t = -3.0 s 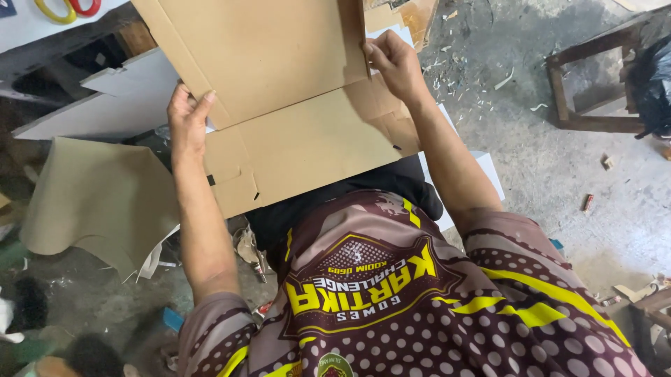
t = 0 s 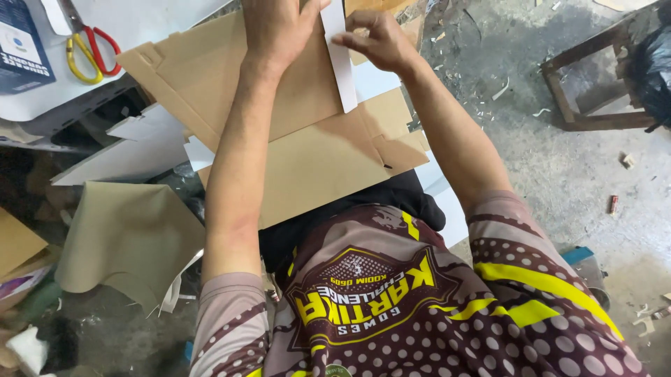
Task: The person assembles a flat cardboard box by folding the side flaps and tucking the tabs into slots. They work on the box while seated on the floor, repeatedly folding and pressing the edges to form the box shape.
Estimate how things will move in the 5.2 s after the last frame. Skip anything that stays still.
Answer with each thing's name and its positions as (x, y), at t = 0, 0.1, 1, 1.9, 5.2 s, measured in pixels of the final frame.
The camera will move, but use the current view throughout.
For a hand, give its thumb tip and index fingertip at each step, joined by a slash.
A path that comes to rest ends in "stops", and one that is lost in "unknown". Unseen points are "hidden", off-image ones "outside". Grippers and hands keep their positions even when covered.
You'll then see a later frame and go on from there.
right hand: (333, 38)/(346, 41) (332, 8)/(355, 30) outside/(364, 3) outside (338, 16)/(350, 25)

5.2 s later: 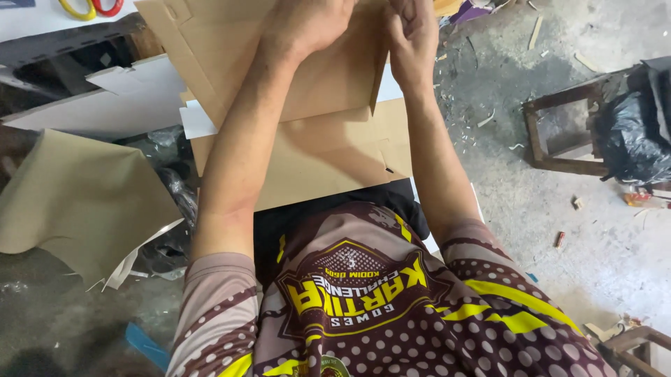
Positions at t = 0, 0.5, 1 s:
brown and white cardboard box blank: (320, 89) (317, 83) (288, 88)
right hand: (392, 8)/(401, 20) (385, 7)/outside (368, 14)/outside

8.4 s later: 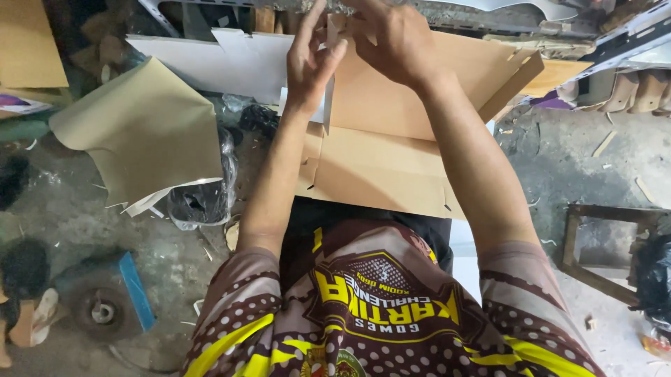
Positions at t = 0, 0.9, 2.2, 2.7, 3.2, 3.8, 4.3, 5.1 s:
brown and white cardboard box blank: (383, 109) (387, 108) (397, 102) (387, 101) (384, 101) (390, 111) (397, 113) (391, 112)
left hand: (342, 41)/outside (324, 71)/(327, 68) (333, 48)/(331, 56) (330, 46)/(320, 63) (332, 45)/(332, 51) (350, 62)/(342, 53) (351, 64)/(342, 56) (349, 64)/(335, 43)

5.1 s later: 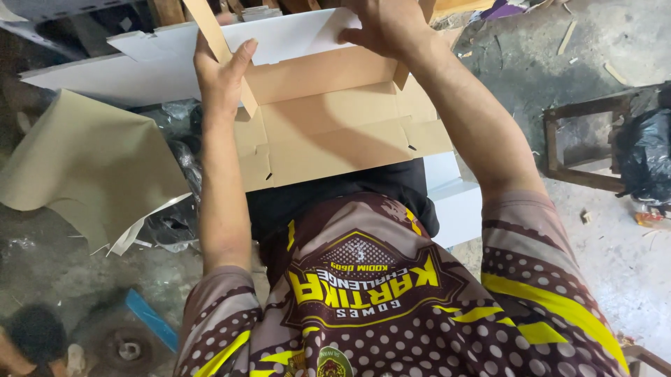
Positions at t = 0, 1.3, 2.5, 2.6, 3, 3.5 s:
brown and white cardboard box blank: (323, 80) (331, 82) (343, 83) (339, 83) (326, 81) (313, 83)
left hand: (252, 42)/(230, 21) (309, 24)/(303, 24) (388, 8)/(371, 22) (396, 12)/(375, 21) (348, 26)/(324, 31) (253, 37)/(243, 43)
right hand: (342, 37)/(348, 11) (337, 20)/(337, 2) (413, 6)/(407, 19) (415, 8)/(412, 28) (404, 14)/(396, 19) (405, 13)/(397, 17)

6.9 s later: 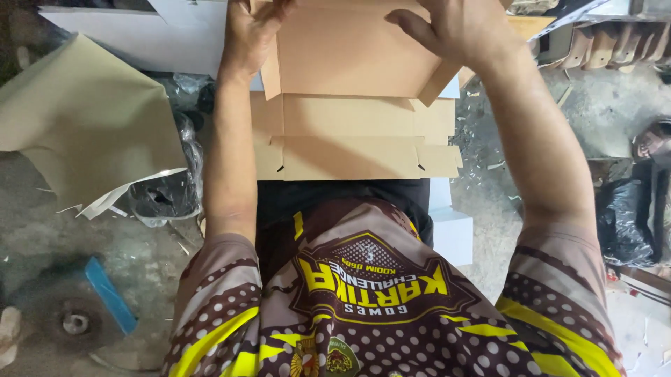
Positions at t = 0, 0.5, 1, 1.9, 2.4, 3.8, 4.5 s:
brown and white cardboard box blank: (351, 75) (346, 79) (348, 84) (363, 86) (380, 87) (391, 86) (386, 90)
left hand: (296, 5)/outside (292, 14)/outside (292, 19)/(285, 26) (357, 14)/(356, 2) (351, 14)/(356, 9) (343, 10)/(350, 5) (345, 17)/(350, 16)

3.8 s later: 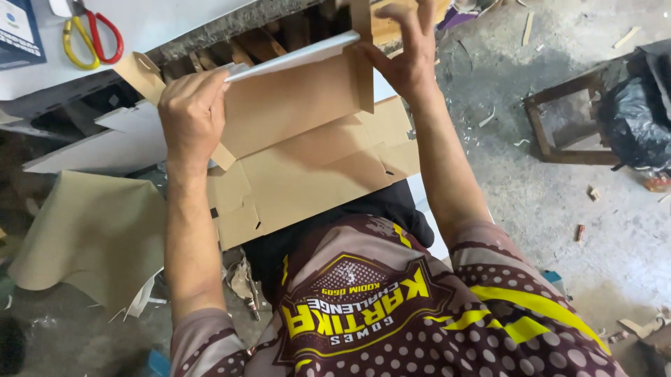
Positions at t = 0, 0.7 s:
right hand: (357, 40)/(382, 16) (362, 36)/(360, 34)

